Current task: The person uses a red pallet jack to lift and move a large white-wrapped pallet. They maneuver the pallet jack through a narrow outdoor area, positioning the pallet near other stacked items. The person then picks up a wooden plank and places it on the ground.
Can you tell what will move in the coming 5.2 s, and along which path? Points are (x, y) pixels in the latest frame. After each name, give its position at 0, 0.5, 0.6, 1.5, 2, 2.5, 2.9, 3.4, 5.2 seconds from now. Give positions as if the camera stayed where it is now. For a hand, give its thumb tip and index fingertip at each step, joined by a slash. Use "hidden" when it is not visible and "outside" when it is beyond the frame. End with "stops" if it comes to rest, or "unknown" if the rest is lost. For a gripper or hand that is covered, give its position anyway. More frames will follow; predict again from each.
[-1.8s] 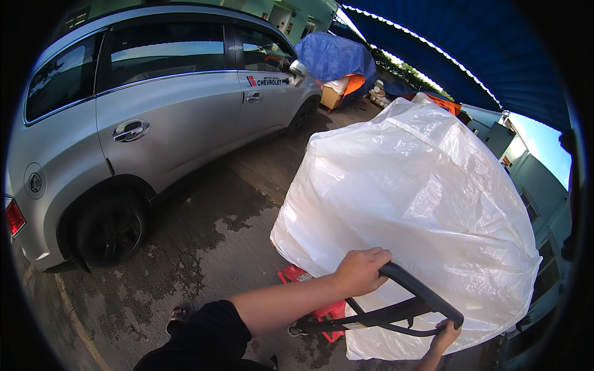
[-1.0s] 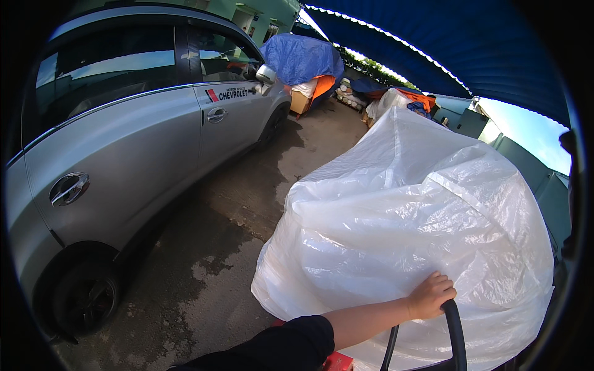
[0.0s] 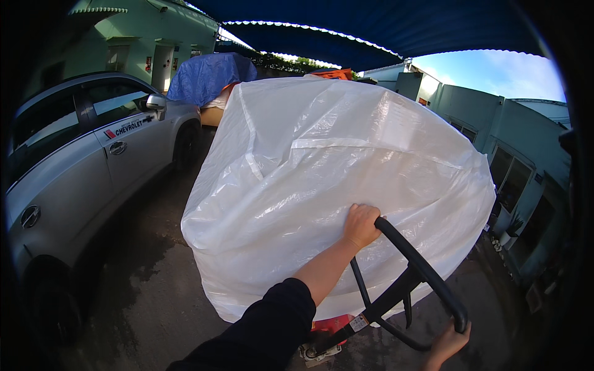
red pallet jack: (362, 321) (407, 282) (415, 275) (424, 229) (392, 231) (405, 209) (382, 212) (387, 198) (339, 195)
large white-wrapped pallet: (329, 185) (362, 174) (370, 175) (415, 164) (381, 164) (386, 153) (336, 161) (374, 151) (305, 150)
left hand: (381, 218)/(372, 219) (405, 207)/(400, 207) (406, 206)/(402, 204) (385, 190)/(385, 192) (343, 173)/(339, 171) (381, 177)/(380, 178) (388, 174)/(387, 172) (374, 176)/(374, 175) (338, 163)/(337, 161)
right hand: (453, 319)/(453, 321) (468, 265)/(469, 268) (468, 255)/(468, 258) (435, 199)/(436, 200) (416, 184)/(416, 183) (407, 175)/(408, 177) (394, 163)/(394, 164) (381, 163)/(380, 164) (360, 156)/(360, 159)

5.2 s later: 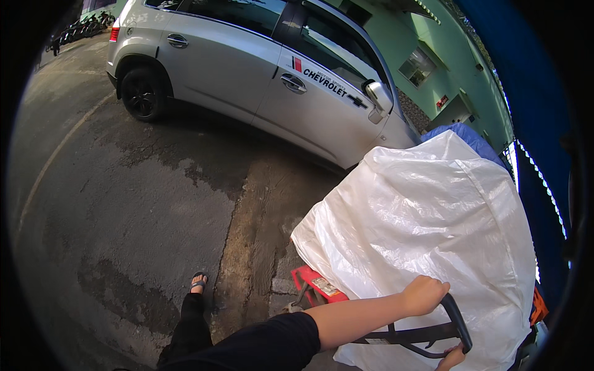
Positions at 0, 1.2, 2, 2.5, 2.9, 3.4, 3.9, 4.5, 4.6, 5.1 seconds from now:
red pallet jack: (381, 337) (289, 204) (332, 232) (336, 263) (325, 264) (328, 264) (336, 194) (250, 247) (236, 273) (206, 332)
large white-wrapped pallet: (432, 241) (398, 165) (423, 179) (424, 187) (412, 192) (417, 206) (430, 184) (445, 279) (440, 307) (418, 331)
left hand: (435, 297)/(437, 293) (276, 183)/(277, 185) (408, 191)/(414, 186) (395, 199)/(399, 190) (395, 193)/(401, 187) (396, 187)/(401, 185) (395, 176)/(397, 173) (201, 172)/(206, 169) (173, 204)/(176, 199) (104, 330)/(121, 314)
right hand: (464, 340)/(459, 343) (215, 209)/(217, 222) (409, 352)/(397, 359) (443, 343)/(437, 347) (439, 348)/(425, 355) outside (371, 276)/(366, 276) (156, 263)/(163, 274) (149, 308)/(155, 313) outside

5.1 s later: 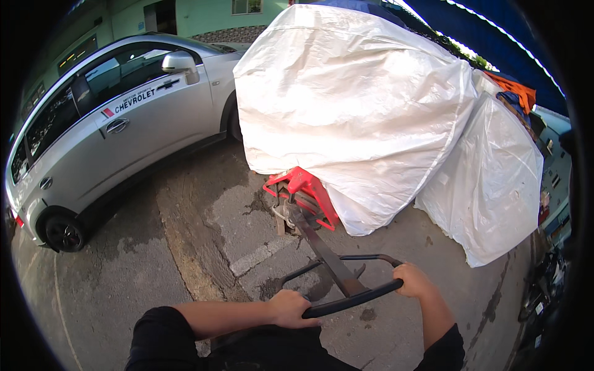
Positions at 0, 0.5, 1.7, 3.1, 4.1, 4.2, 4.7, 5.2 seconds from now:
red pallet jack: (314, 241) (222, 248) (291, 119) (305, 150) (303, 125) (303, 119) (327, 127) (333, 117)
large white-wrapped pallet: (353, 111) (248, 107) (289, 70) (305, 91) (329, 78) (333, 74) (348, 82) (361, 80)
left hand: (318, 325)/(298, 314) (169, 312)/(177, 302) (254, 106)/(248, 94) (291, 89)/(291, 87) (320, 85)/(320, 83) (321, 83)/(320, 82) (329, 94)/(329, 90) (336, 89)/(336, 86)
right hand: (396, 290)/(397, 285) (295, 361)/(298, 358) (361, 89)/(364, 94) (387, 122)/(395, 124) (367, 115)/(368, 114) (362, 112)/(362, 111) (393, 119)/(398, 121) (395, 113)/(397, 113)

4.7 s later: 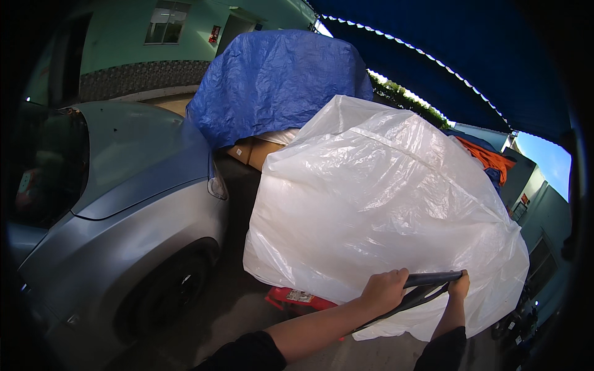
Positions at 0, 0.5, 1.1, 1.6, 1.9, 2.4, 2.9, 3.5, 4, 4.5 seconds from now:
red pallet jack: (371, 318) (374, 294) (372, 260) (358, 232) (364, 227) (375, 206) (394, 203) (392, 222) (361, 267) (389, 292)
large white-wrapped pallet: (381, 209) (402, 205) (417, 204) (384, 177) (385, 177) (402, 167) (426, 176) (430, 186) (417, 202) (440, 221)
left hand: (403, 290)/(401, 281) (387, 250)/(386, 242) (364, 189)/(361, 187) (368, 176)/(367, 175) (372, 177)/(372, 175) (384, 166)/(384, 166) (392, 166)/(391, 166) (349, 190)/(350, 183) (321, 289)/(322, 285) (347, 340)/(341, 334)
right hand: (453, 274)/(458, 276) (446, 256)/(448, 254) (432, 233)/(434, 233) (427, 223)/(428, 219) (428, 218)/(428, 216) (425, 203)/(426, 203) (422, 198)/(425, 196) (388, 226)/(387, 228) (357, 316)/(358, 313) (388, 351)/(384, 347)

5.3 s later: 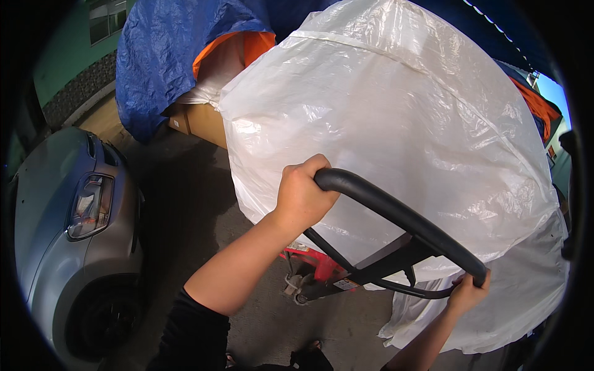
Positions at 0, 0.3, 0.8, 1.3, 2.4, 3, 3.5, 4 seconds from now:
red pallet jack: (345, 283) (353, 267) (344, 264) (339, 277) (346, 233) (363, 221) (360, 208) (360, 188)
large white-wrapped pallet: (385, 144) (386, 139) (386, 176) (364, 229) (414, 186) (420, 193) (403, 141) (411, 136)
left hand: (334, 183)/(325, 179) (341, 171)/(330, 168) (360, 146)/(350, 146) (345, 155)/(339, 153) (354, 113)/(349, 111) (371, 119)/(367, 121) (357, 138)/(353, 137) (350, 126)/(346, 126)
right hand: (471, 265)/(470, 268) (475, 270)/(471, 277) (466, 269)/(463, 276) (465, 266)/(465, 270) (465, 231)/(464, 238) (465, 209)/(466, 216) (451, 195)/(452, 199) (441, 180)/(442, 182)

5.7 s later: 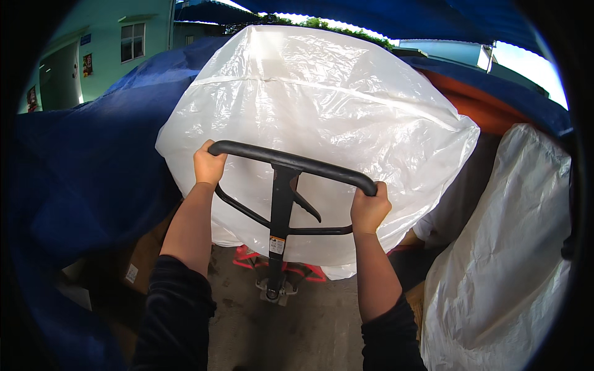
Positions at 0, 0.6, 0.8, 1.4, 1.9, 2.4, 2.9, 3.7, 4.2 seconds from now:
red pallet jack: (277, 245) (266, 241) (272, 239) (289, 241) (284, 245) (285, 252) (186, 243) (182, 197) (152, 212)
large white-wrapped pallet: (316, 139) (291, 137) (306, 140) (321, 201) (309, 202) (230, 146) (211, 130) (218, 100) (196, 95)
left hand: (224, 147)/(221, 152) (241, 145)/(237, 147) (237, 141)/(233, 146) (216, 143)/(210, 147) (218, 148)/(209, 153) (244, 180)/(233, 174) (231, 231)/(242, 213) (177, 173)/(187, 160) (163, 175)/(167, 166)
right hand: (364, 184)/(369, 188) (366, 198)/(369, 206) (368, 192)/(372, 197) (361, 168)/(364, 170) (367, 164)/(371, 165) (394, 157)/(394, 160) (332, 198)/(342, 205) (162, 211)/(172, 232) (144, 261)/(158, 261)

